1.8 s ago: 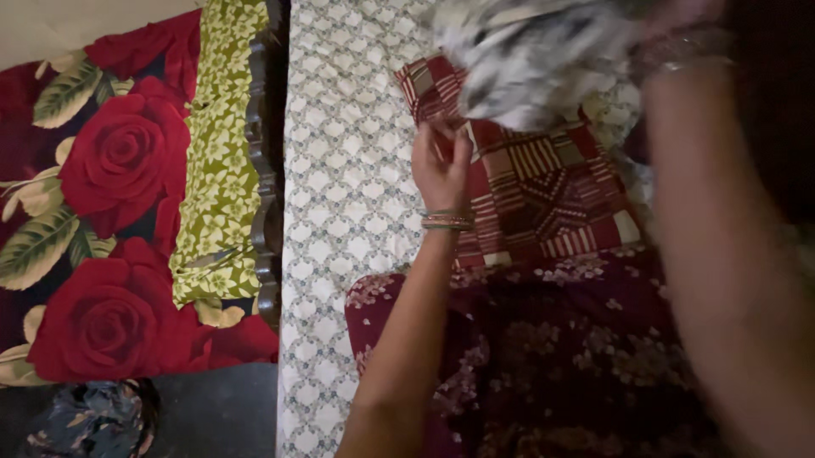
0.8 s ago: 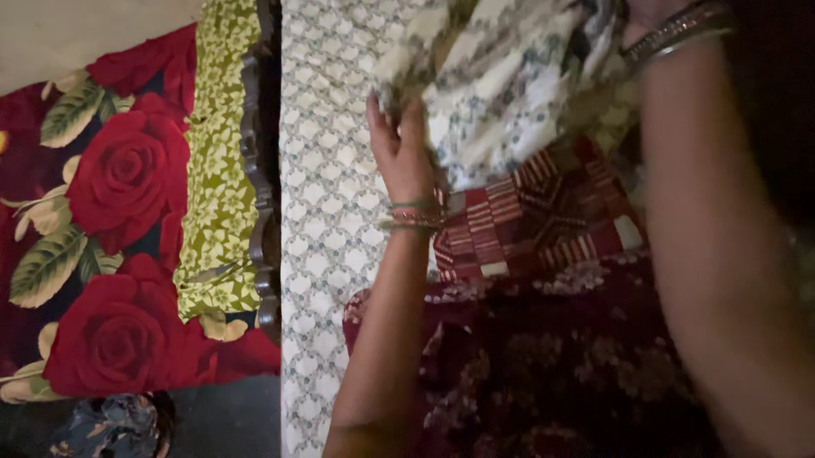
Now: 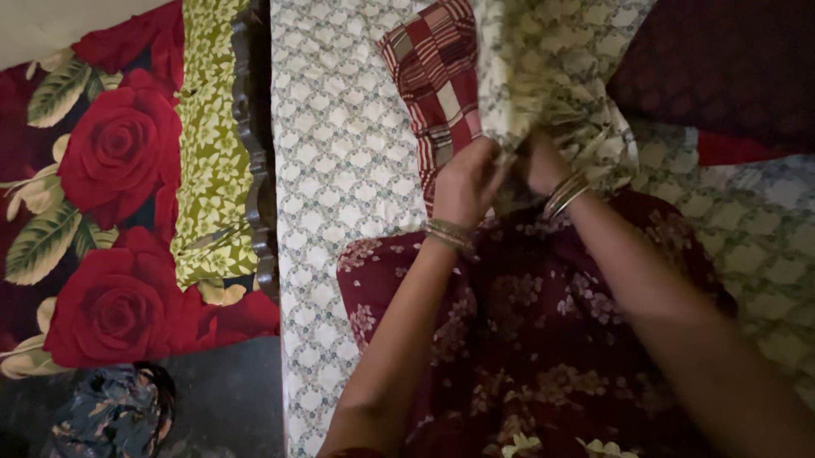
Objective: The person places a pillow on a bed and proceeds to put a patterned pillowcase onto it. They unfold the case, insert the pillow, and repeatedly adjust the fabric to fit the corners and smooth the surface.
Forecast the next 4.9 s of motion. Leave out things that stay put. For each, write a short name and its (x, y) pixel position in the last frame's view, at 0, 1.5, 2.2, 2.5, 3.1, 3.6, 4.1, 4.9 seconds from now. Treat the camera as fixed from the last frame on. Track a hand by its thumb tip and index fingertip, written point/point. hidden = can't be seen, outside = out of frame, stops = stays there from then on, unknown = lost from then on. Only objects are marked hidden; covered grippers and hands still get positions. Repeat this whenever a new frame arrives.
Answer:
white patterned pillowcase: (541, 89) (509, 84) (507, 121) (506, 101) (487, 119) (511, 160) (442, 133) (448, 86)
red patchwork pillow: (452, 108) (452, 108) (452, 108) (452, 108) (452, 108) (452, 108) (513, 132) (516, 218)
left hand: (506, 158)/(492, 140) (493, 186)/(485, 184) (382, 170)/(397, 173) (460, 192)/(445, 193) (366, 173)/(372, 164) (526, 226)/(506, 177) (368, 134)/(353, 106) (390, 55)/(378, 19)
right hand: (502, 153)/(496, 131) (459, 176)/(456, 157) (483, 181)/(475, 150) (486, 177)/(489, 164) (553, 159)/(541, 158) (580, 131)/(583, 133) (576, 121)/(580, 91) (571, 198)/(572, 157)

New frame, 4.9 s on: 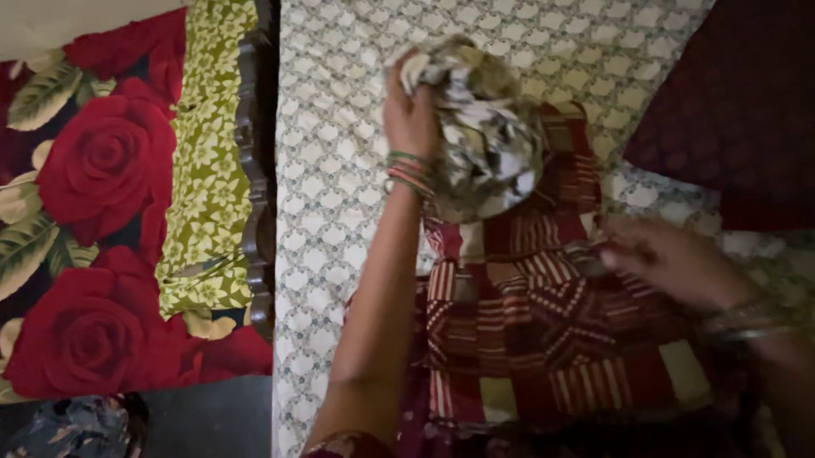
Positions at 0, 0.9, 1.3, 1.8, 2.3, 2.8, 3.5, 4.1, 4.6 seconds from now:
white patterned pillowcase: (478, 130) (495, 32) (466, 60) (433, 74) (440, 87) (463, 94) (449, 78) (450, 65) (450, 75)
red patchwork pillow: (541, 274) (536, 277) (536, 277) (536, 277) (536, 277) (536, 277) (546, 291) (553, 289) (525, 278)
left hand: (419, 92)/(410, 55) (419, 64)/(394, 52) (448, 139)/(414, 131) (392, 141)/(387, 151) (398, 178)/(398, 179) (391, 121)/(389, 118) (450, 231)/(421, 218) (439, 172)/(433, 158) (440, 281)/(443, 267)
right hand: (595, 255)/(596, 211) (555, 60)/(576, 41) (554, 112)/(567, 115) (575, 57)/(577, 60) (544, 58)/(539, 50) (565, 33)/(572, 23) (564, 176)/(577, 147) (627, 228)/(618, 191) (564, 136)/(556, 141)

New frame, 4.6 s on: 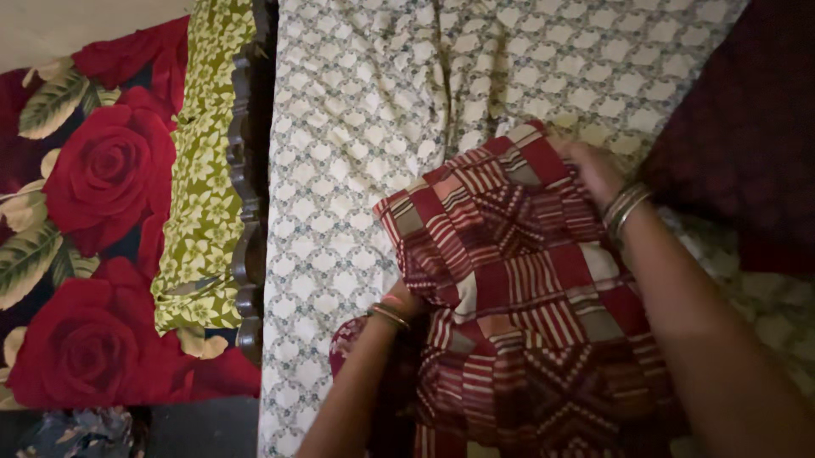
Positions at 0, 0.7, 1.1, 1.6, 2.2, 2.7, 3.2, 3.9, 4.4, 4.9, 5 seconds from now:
white patterned pillowcase: (446, 83) (450, 99) (461, 103) (469, 102) (475, 101) (451, 111) (479, 128) (490, 136) (487, 126) (485, 131) (481, 125)
red patchwork pillow: (528, 293) (537, 302) (537, 302) (537, 302) (528, 335) (545, 337) (545, 355) (553, 361) (548, 355) stops
left hand: (440, 294)/(443, 279) (434, 263)/(430, 257) (430, 261)/(421, 238) (428, 228)/(424, 212) (422, 184)/(419, 188) (381, 157)/(366, 154) (447, 188)/(429, 177) (437, 162)/(429, 149) (465, 193)/(458, 160) (467, 213)/(458, 176) (467, 210)/(457, 185)
right hand: (569, 146)/(561, 149) (567, 127)/(570, 131) (597, 138)/(609, 146) (612, 224)/(612, 212) (460, 212)/(481, 169) (504, 220)/(520, 186) (529, 247)/(543, 228) (537, 291)/(547, 273) (530, 280)/(540, 263) stops

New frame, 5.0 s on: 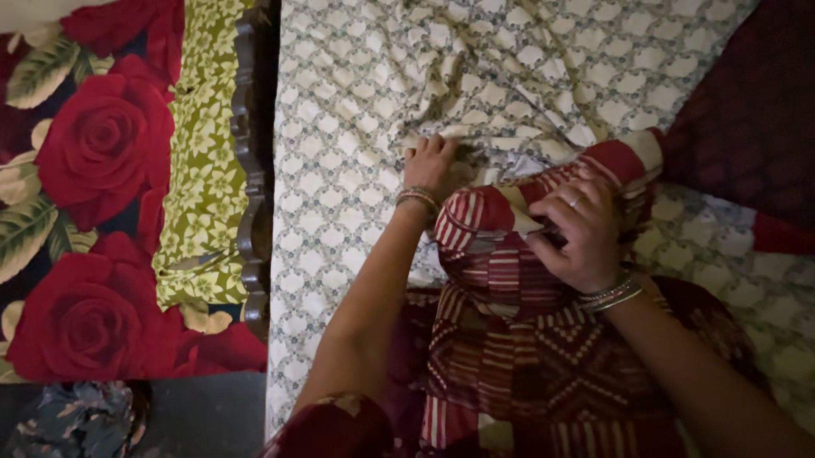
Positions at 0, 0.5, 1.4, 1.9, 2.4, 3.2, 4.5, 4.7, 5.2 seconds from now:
white patterned pillowcase: (484, 83) (489, 75) (485, 56) (489, 56) (480, 55) (488, 31) (507, 78) (506, 73) (502, 56)
red patchwork pillow: (545, 305) (542, 307) (543, 272) (543, 273) (548, 285) (543, 285) (549, 285) (543, 281) (557, 258)
left hand: (466, 175)/(457, 150) (444, 169)/(451, 148) (436, 139)/(434, 119) (432, 108)/(432, 93) (460, 164)/(457, 156) (478, 93)/(458, 72) (433, 169)/(416, 164) (429, 162)/(423, 155) (455, 171)/(453, 146)
right hand: (529, 232)/(539, 212) (518, 221)/(528, 203) (471, 146)/(482, 146) (490, 141)/(498, 137) (512, 137)/(527, 132) (542, 177)/(545, 143) (605, 127)/(619, 125) (526, 169)/(561, 143) (501, 150)/(504, 136)

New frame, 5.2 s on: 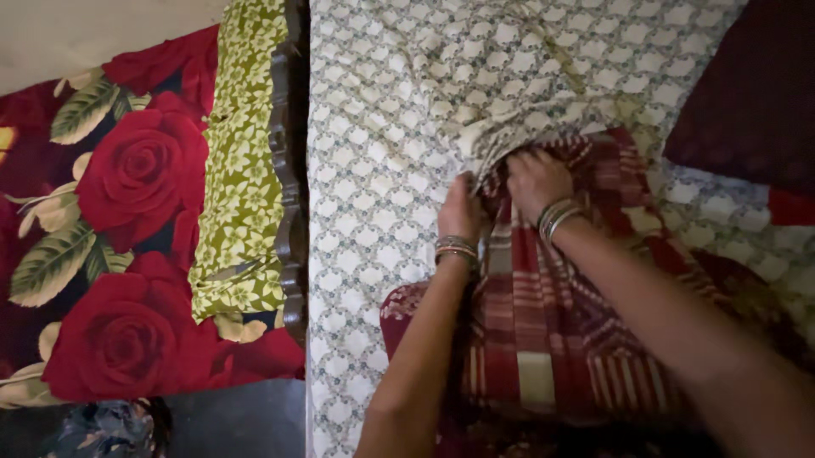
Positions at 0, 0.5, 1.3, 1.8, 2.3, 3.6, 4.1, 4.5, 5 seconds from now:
white patterned pillowcase: (509, 89) (504, 100) (526, 100) (520, 155) (533, 92) (521, 140) (507, 135) (501, 132) (579, 132)
red patchwork pillow: (573, 274) (585, 283) (593, 304) (549, 331) (586, 255) (587, 274) (572, 273) (576, 275) (555, 281)
left hand: (470, 194)/(467, 171) (490, 211)/(481, 194) (598, 110)/(601, 99) (594, 231)/(587, 214) (497, 174)/(475, 161) (530, 261)/(522, 237) (554, 198)/(540, 170) (561, 134)/(569, 124) (628, 190)/(625, 176)
right hand: (513, 173)/(514, 161) (561, 156)/(563, 140) (610, 195)/(627, 158) (579, 216)/(582, 197) (543, 204)/(573, 152) (544, 191)/(553, 180) (592, 183)/(597, 171) (578, 210)/(577, 182) (558, 194)/(573, 179)

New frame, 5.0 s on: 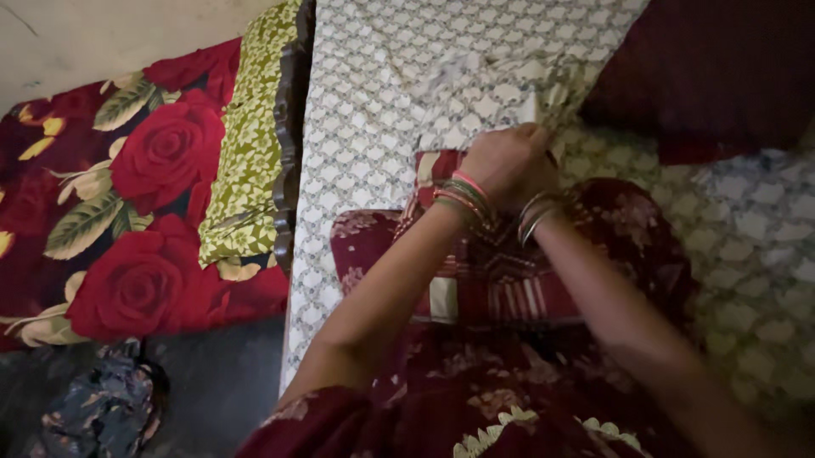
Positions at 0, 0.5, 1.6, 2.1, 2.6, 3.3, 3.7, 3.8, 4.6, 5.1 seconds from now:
white patterned pillowcase: (503, 104) (493, 123) (461, 135) (472, 130) (475, 136) (471, 120) (460, 105) (456, 109) (454, 148) (448, 130)
red patchwork pillow: (497, 248) (501, 254) (495, 254) (507, 254) (511, 255) (522, 224) (532, 199) (522, 206) (494, 272) (507, 255)
left hand: (537, 152)/(535, 140) (516, 180)/(527, 163) (433, 201)/(405, 193) (427, 196)/(434, 193) (436, 207)/(434, 195) (438, 195)/(440, 188) (468, 187)/(464, 175) (457, 198)/(454, 183) (418, 232)/(407, 231) (509, 140)/(513, 119)
right hand: (495, 165)/(509, 152) (507, 177)/(518, 165) (515, 183)/(519, 164) (424, 244)/(452, 175) (477, 207)/(474, 186) (538, 142)/(537, 147) (547, 111)/(555, 119) (538, 122)/(541, 128) (493, 186)/(498, 181) (528, 168)/(531, 169)

